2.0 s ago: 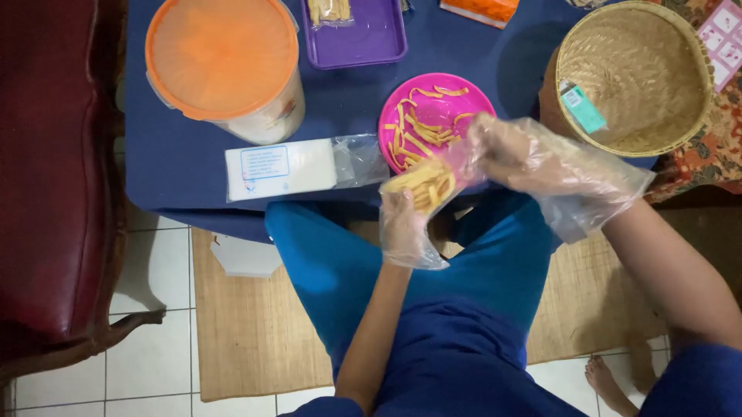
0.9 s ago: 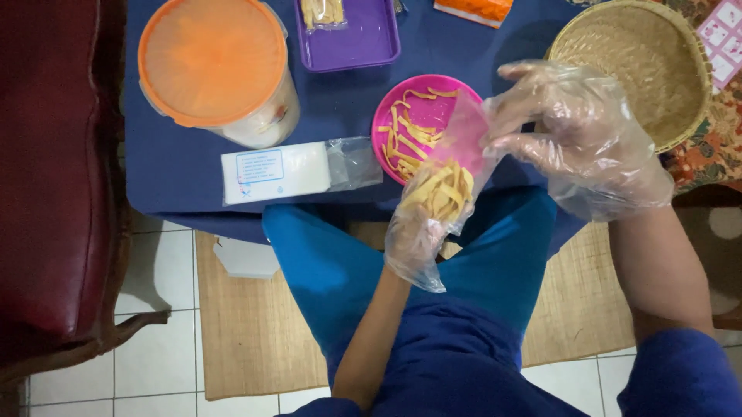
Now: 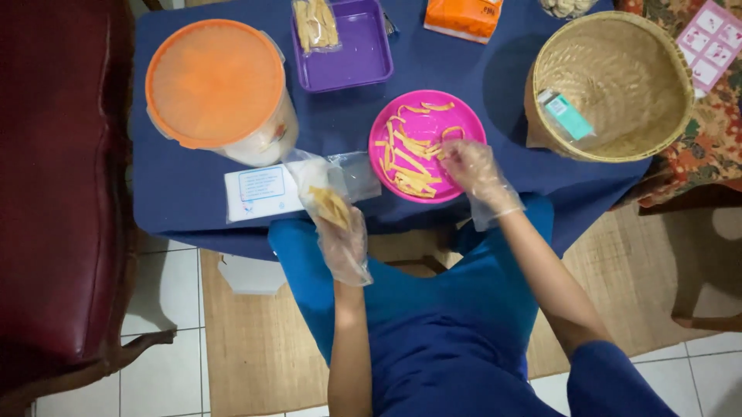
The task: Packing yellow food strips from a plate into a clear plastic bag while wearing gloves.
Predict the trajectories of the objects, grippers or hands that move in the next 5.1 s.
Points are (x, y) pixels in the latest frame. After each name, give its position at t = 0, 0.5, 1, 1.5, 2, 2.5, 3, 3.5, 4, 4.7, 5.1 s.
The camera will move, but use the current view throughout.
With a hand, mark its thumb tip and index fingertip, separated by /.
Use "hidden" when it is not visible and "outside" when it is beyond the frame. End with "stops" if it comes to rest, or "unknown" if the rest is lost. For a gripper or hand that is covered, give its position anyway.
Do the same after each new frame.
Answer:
clear plastic bag of yellow strips: (325, 197) (325, 199) (314, 202) (323, 199) (334, 199) (348, 186) (416, 200) (420, 203) (420, 203) (411, 203) (413, 202)
yellow food strip: hidden hidden hidden hidden (418, 154) (424, 136) (498, 172) (463, 198) (441, 194) hidden hidden
left hand: (313, 214)/(321, 202) (319, 217)/(319, 198) (313, 222)/(310, 203) (314, 220)/(314, 198) (330, 222)/(334, 206) (344, 208)/(340, 181) (403, 218)/(403, 191) (410, 215)/(413, 188) (409, 213)/(409, 187) (407, 215)/(396, 189) (404, 211)/(402, 186)
right hand: (442, 162)/(445, 155) (426, 166)/(428, 162) (438, 176)/(436, 167) (413, 175)/(415, 169) (414, 167)/(425, 159) (436, 149)/(433, 144) (540, 143)/(519, 150) (555, 168)/(477, 193) (462, 170)/(442, 173) (450, 190)/(435, 190) (487, 186)/(463, 180)

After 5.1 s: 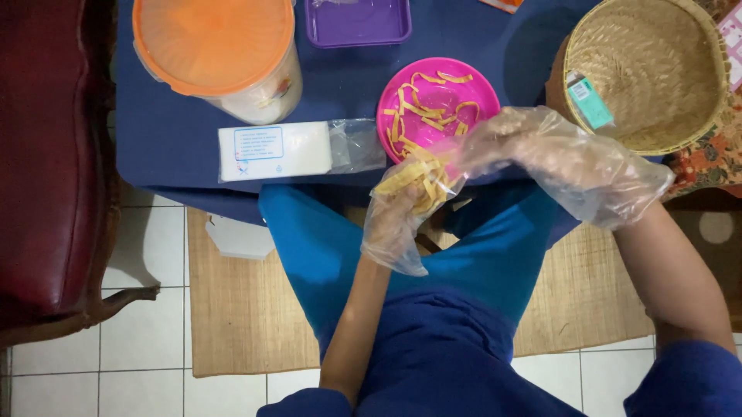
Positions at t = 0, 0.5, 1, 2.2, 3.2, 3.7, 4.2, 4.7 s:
clear plastic bag of yellow strips: (427, 177) (428, 180) (444, 168) (432, 168) (426, 163) (431, 157) (431, 152) (426, 148)
left hand: (417, 185)/(415, 159) (418, 185)/(416, 161) (404, 183)/(405, 162) (423, 189)/(413, 160) (429, 186)/(411, 162) (420, 147)/(405, 132) (417, 125)/(397, 118) (408, 108)/(386, 95)
right hand: (510, 166)/(484, 157) (540, 162)/(507, 148) (510, 132)/(504, 126) (466, 114)/(468, 121) (432, 153)/(432, 143) (432, 146)/(438, 144) (403, 177)/(417, 144) (402, 190)/(406, 152)

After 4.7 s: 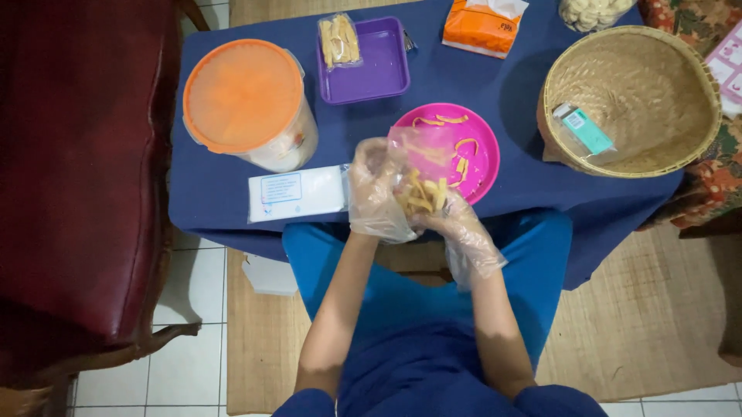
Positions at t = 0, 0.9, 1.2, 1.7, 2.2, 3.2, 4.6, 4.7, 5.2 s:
clear plastic bag of yellow strips: (422, 185) (434, 193) (440, 195) (435, 184) (431, 185) (393, 135) (376, 22) stops
wrapped packet of yellow strips: (339, 41) (339, 41) (339, 41) (339, 41) (339, 41) (339, 41) (339, 41) (337, 35) (335, 26)
left hand: (402, 152)/(383, 143) (439, 208)/(438, 163) (437, 214)/(442, 176) (440, 177)/(434, 154) (437, 181)/(431, 178) (378, 145)/(372, 130) (369, 158)/(361, 155) stops
right hand: (402, 223)/(405, 189) (413, 222)/(419, 201) (420, 214)/(446, 214) (425, 205)/(446, 183) (425, 207)/(444, 156) (393, 150)/(409, 127) (370, 55)/(375, 51) (360, 63)/(363, 61) (344, 67)/(337, 48)

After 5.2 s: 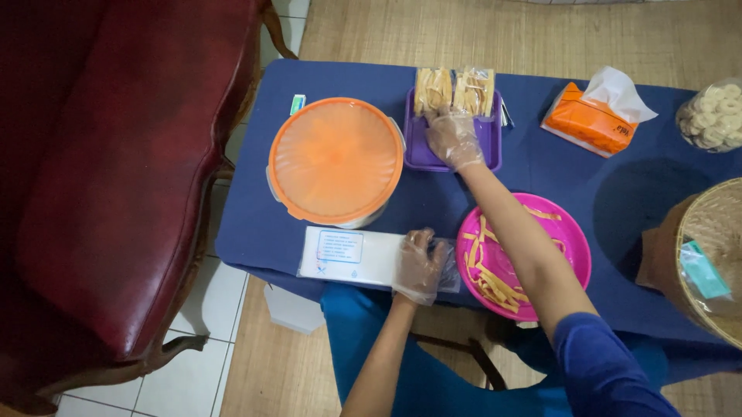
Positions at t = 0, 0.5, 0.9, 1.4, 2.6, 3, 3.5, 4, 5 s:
clear plastic bag of yellow strips: (474, 93) (474, 93) (474, 93) (474, 93) (477, 91) (489, 108) stops
empty clear plastic bag: hidden hidden hidden hidden hidden hidden hidden outside (720, 269)
left hand: (443, 243)/(434, 236) (441, 243)/(433, 238) (442, 245)/(434, 238) (446, 246)/(434, 240) (445, 244)/(436, 238) (449, 248)/(437, 234) (406, 221)/(431, 207) (410, 308)/(454, 252) (379, 298)/(401, 274)
right hand: (429, 130)/(425, 109) (429, 129)/(430, 113) (433, 128)/(430, 112) (417, 129)/(414, 108) (458, 123)/(462, 126) (509, 234)/(516, 222) (704, 407)/(705, 404) outside (700, 275)/(710, 275)

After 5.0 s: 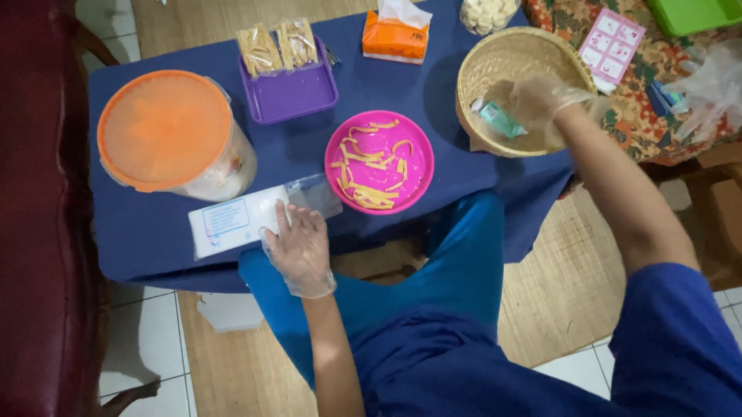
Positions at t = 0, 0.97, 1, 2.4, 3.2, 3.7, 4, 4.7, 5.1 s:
empty clear plastic bag: (506, 107) (527, 73) (526, 70) (394, 203) (393, 207) (396, 204) (388, 188) (380, 189) (383, 194)
left hand: (266, 230)/(278, 204) (277, 225)/(284, 205) (280, 222)/(287, 203) (393, 198)/(382, 187) (399, 211)/(382, 186) (393, 209)/(384, 184) (402, 226)/(390, 202) (372, 216)/(359, 204) (371, 214)/(367, 201)
right hand: (496, 116)/(503, 114) (540, 58)/(551, 80) (543, 53)/(548, 76) (388, 202)/(389, 194) (385, 199)/(389, 170) (392, 188)/(403, 166) (390, 177)/(404, 152) (385, 185)/(398, 160) (390, 188)/(405, 170)

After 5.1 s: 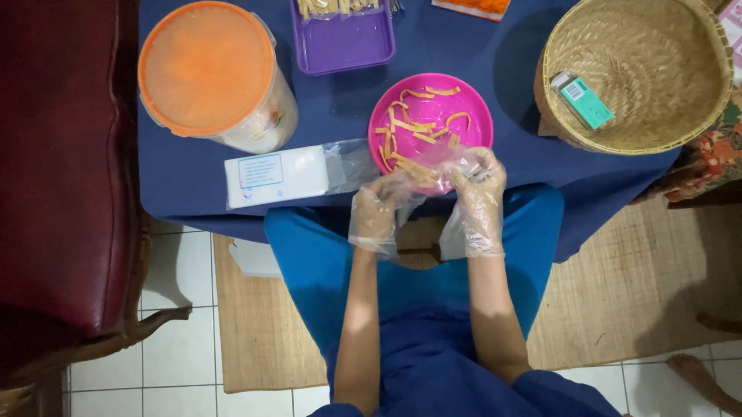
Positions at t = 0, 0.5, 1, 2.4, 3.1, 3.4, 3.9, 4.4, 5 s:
left hand: (409, 192)/(407, 177) (404, 190)/(395, 169) (403, 188)/(388, 164) (411, 194)/(399, 172) (404, 198)/(392, 173) (402, 196)/(391, 174) (411, 191)/(399, 173) (413, 196)/(403, 172) (404, 194)/(389, 177)
right hand: (435, 167)/(457, 149) (442, 170)/(469, 144) (451, 164)/(482, 141) (462, 175)/(467, 149) (459, 177)/(476, 150) (458, 180)/(472, 155) (459, 179)/(470, 151) (451, 188)/(455, 183) (455, 204)/(454, 199)

